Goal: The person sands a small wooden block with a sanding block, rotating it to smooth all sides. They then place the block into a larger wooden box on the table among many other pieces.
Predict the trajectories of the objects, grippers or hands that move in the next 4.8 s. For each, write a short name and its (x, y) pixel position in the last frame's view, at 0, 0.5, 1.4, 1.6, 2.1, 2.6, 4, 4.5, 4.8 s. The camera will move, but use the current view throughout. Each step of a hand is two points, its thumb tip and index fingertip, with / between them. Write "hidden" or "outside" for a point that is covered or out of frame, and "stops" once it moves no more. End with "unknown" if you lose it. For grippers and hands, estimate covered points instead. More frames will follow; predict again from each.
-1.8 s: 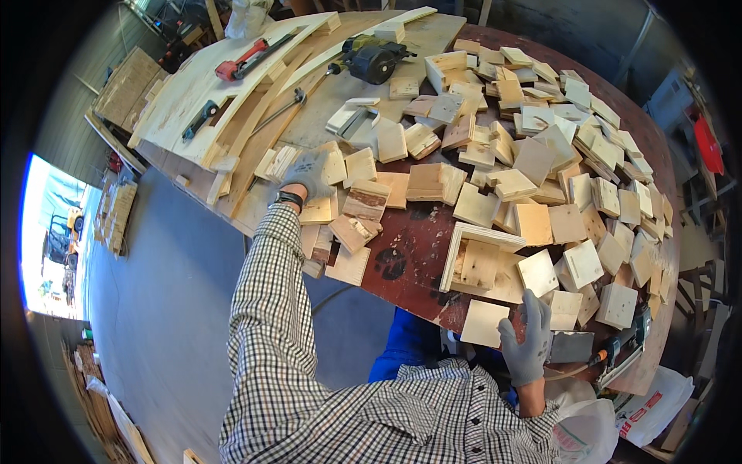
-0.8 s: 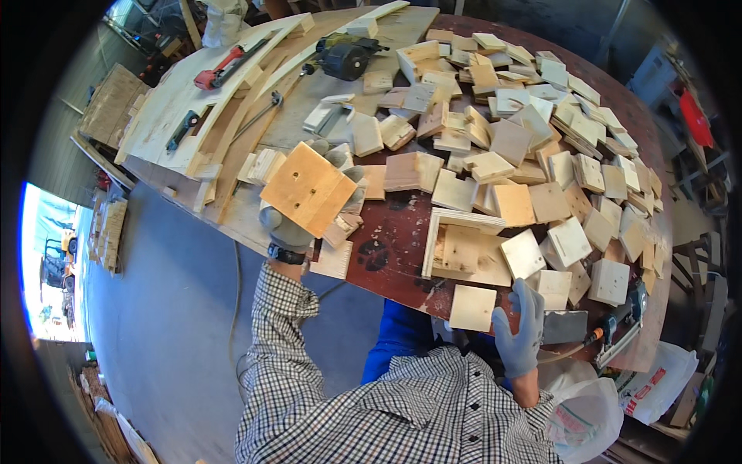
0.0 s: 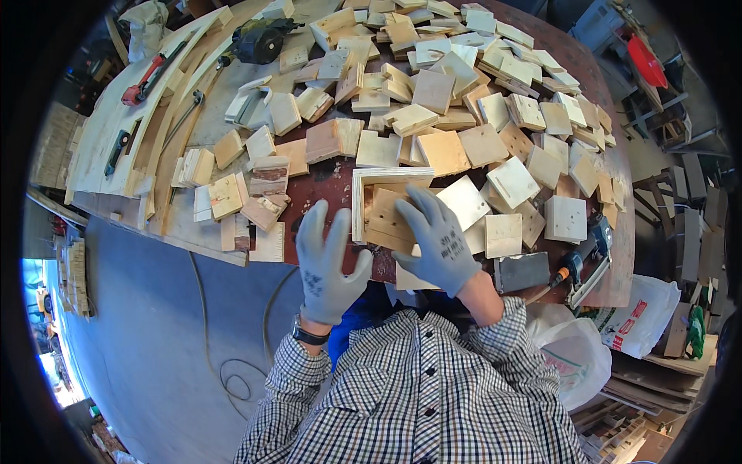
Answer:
wooden block with dark holes, orange and pale faces: (391, 218) (381, 203) (381, 202) (381, 201) (381, 202) (383, 199) (387, 204) stops
plain orange-brown wooden block: (292, 158) (292, 158) (292, 158) (292, 158) (292, 158) (292, 158) (292, 158) (299, 160) (270, 145)
left hand: (359, 251)/(344, 212) (379, 236)/(368, 215) (376, 236)/(360, 197) (378, 239)/(350, 195) (371, 239)/(361, 195) (370, 239)/(348, 189) (379, 232)/(366, 187) (297, 181)/(297, 139) (282, 169)/(262, 124)
right hand: (398, 255)/(401, 200) (390, 237)/(410, 209) (394, 241)/(410, 205) (392, 240)/(413, 202) (390, 240)/(413, 200) (392, 236)/(414, 194) (397, 241)/(416, 193) (399, 245)/(416, 197) (397, 247)/(414, 198)

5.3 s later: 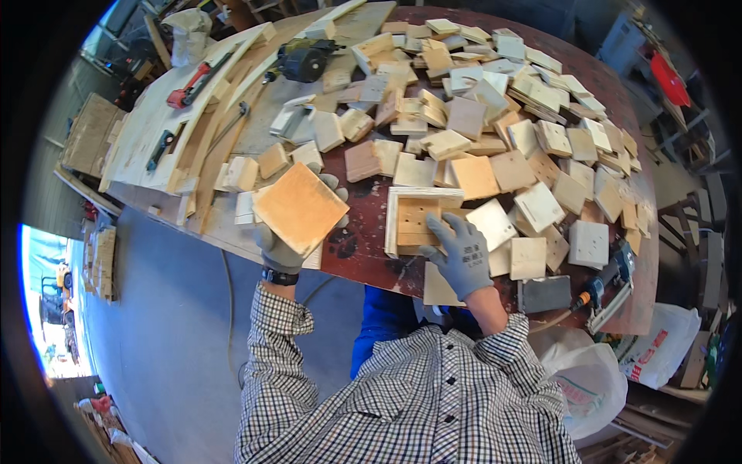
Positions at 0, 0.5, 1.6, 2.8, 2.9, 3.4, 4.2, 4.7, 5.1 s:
wooden block with dark holes, orange and pale faces: (419, 224) (475, 225) (471, 263) (488, 252) (486, 253) (472, 239) (470, 230) (453, 228) (439, 226)
plain orange-brown wooden block: (300, 209) (406, 233) (423, 222) stops
left hand: (253, 226)/(311, 165) (419, 249)/(400, 201) (424, 251)/(423, 216) (397, 253)/(371, 209) (398, 255)/(366, 211) (416, 248)/(392, 207) (418, 245)/(393, 211) (414, 247)/(405, 219) (410, 243)/(401, 219)
right hand: (425, 249)/(430, 218) (478, 256)/(492, 229) (471, 292)/(486, 266) (495, 279)/(506, 256) (494, 277)/(504, 254) (484, 259)/(487, 233) (479, 247)/(485, 226) (465, 237)/(469, 224) (451, 235)/(456, 228)

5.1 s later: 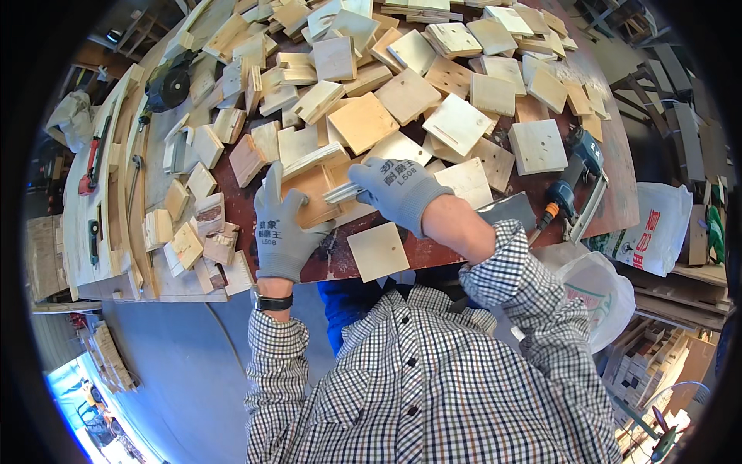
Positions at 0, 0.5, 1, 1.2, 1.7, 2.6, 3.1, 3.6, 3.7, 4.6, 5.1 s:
wooden block with dark holes, orange and pale faces: (344, 191) (370, 161) (333, 177) (319, 184) (319, 184) (359, 190) (287, 149) (245, 213) stops
plain tan wooden block: (176, 200) (176, 200) (176, 200) (176, 200) (176, 200) (176, 200) (176, 200) (176, 200) (176, 200) (255, 125) (316, 188)
left hand: (326, 219)/(304, 200) (337, 212)/(300, 167) (337, 208)/(288, 153) (337, 205)/(300, 153) (333, 210)/(302, 156) (335, 209)/(294, 155) (343, 211)/(309, 159) (345, 200)/(323, 172) (342, 194)/(328, 171) (334, 204)/(280, 165) (338, 207)/(294, 163)
right hand: (362, 194)/(366, 184) (390, 152)/(394, 140) (350, 175)/(357, 178) (330, 186)/(354, 181) (322, 188)/(353, 183) (381, 196)/(396, 174) (343, 142)/(344, 117) (253, 189)/(260, 177) (230, 183)/(229, 166) (293, 161)/(271, 100) (342, 209)/(328, 167)

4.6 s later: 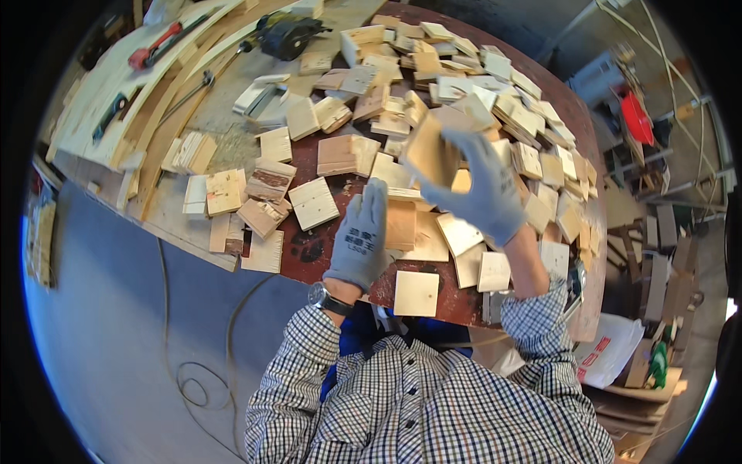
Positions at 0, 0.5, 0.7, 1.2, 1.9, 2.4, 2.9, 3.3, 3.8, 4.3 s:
plain tan wooden block: (431, 151) (396, 222) (396, 223) (403, 220) (375, 161) (370, 167) stops
pale grey wooden block with holes: (359, 79) (359, 79) (359, 79) (359, 79) (359, 79) (359, 79) (350, 100) (341, 140) (338, 144) (334, 172)
left hand: (388, 242)/(372, 185) (390, 246)/(380, 190) (383, 248)/(376, 192) (385, 250)/(381, 188) (394, 258)/(392, 203) (400, 265)/(394, 208) (400, 265)/(395, 213) (394, 255)/(395, 210) (399, 264)/(394, 212) (398, 267)/(392, 210)
right hand: (415, 192)/(429, 137) (396, 249)/(407, 210) (386, 250)/(410, 221) (400, 243)/(410, 222) (395, 156)/(392, 153) (384, 83)/(398, 69) (349, 108)/(359, 91) (365, 169)/(356, 120) (344, 172)/(334, 132) (400, 123)/(403, 91)

